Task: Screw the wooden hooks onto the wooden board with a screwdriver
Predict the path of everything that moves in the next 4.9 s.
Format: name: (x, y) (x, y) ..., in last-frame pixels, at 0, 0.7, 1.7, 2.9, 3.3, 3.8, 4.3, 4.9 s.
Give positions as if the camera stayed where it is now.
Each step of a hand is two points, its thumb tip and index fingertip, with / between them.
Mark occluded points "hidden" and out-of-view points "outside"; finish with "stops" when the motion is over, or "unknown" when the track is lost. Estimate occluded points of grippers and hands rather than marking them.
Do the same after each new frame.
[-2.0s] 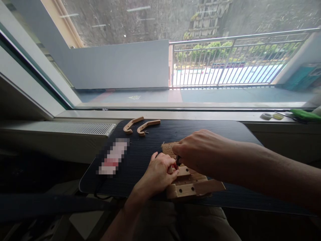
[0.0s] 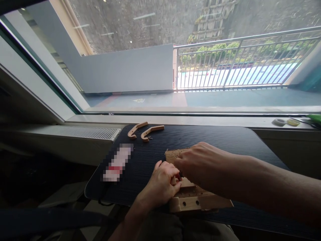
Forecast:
black and red screwdriver: hidden hidden (183, 171) (179, 173) (181, 174) (182, 174) (185, 144) (185, 140)
left hand: (178, 182)/(177, 183) (178, 181)/(176, 184) (177, 182)/(178, 186) (178, 181)/(176, 185) (179, 181)/(176, 187) (175, 189)/(176, 183) unknown

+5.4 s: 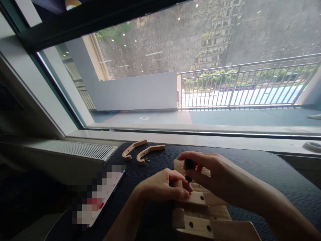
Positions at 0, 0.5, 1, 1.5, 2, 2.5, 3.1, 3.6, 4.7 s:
left hand: (189, 198)/(191, 195) (188, 199)/(189, 195) (189, 196)/(184, 195) (191, 197)/(184, 197) (190, 196)/(186, 197) (187, 195)/(190, 196) stops
right hand: (189, 172)/(178, 164) (187, 174)/(176, 162) (187, 173)/(173, 160) (183, 179)/(179, 173) (182, 177)/(185, 175) (183, 175)/(185, 172) (191, 172)/(185, 159) (189, 170)/(181, 156) (188, 169)/(184, 159)

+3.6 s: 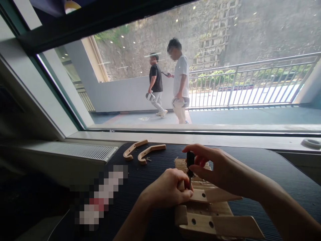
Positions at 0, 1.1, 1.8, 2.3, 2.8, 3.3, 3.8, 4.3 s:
right hand: (191, 167)/(183, 154) (189, 166)/(186, 157) (190, 167)/(186, 159) (192, 167)/(183, 160) (190, 166)/(186, 158) (189, 170)/(186, 161) (192, 166)/(185, 159) (192, 167)/(183, 160)

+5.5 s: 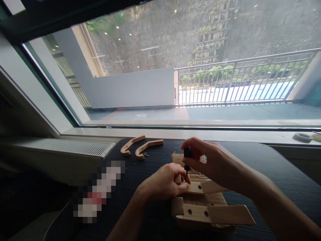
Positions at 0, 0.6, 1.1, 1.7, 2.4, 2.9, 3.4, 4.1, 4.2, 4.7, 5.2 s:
right hand: (185, 159)/(182, 151) (187, 160)/(182, 152) (187, 160)/(178, 155) (182, 159)/(183, 155) (181, 163)/(183, 159) (186, 166)/(180, 160) (190, 164)/(183, 160) (186, 166)/(180, 158) (185, 166)/(180, 160) (189, 163)/(181, 158) (184, 162)/(178, 152)

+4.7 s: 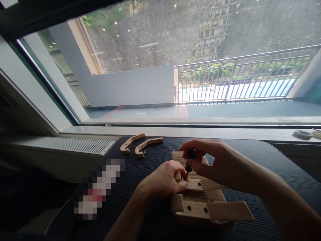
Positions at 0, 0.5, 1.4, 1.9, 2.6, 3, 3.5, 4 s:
right hand: (188, 160)/(181, 156) (184, 160)/(177, 150) (184, 161)/(178, 151) (183, 160)/(178, 152) (183, 160)/(184, 155) (187, 160)/(182, 156) stops

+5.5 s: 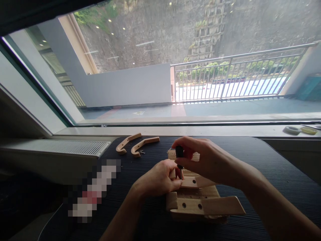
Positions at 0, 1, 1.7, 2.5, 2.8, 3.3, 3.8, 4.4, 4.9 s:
left hand: (181, 183)/(180, 183) (182, 183)/(178, 183) (183, 183)/(179, 181) (182, 183)/(181, 181) (182, 182)/(183, 182) (183, 183)/(182, 181) (175, 186)/(180, 181) (182, 187)/(182, 179) (181, 184)/(180, 181)
right hand: (178, 160)/(172, 151) (181, 161)/(173, 155) (180, 163)/(173, 156) (181, 158)/(173, 155) (178, 159)/(175, 155) (183, 159)/(175, 155) (176, 158)/(172, 154) (174, 163)/(169, 158) (173, 161)/(172, 156)

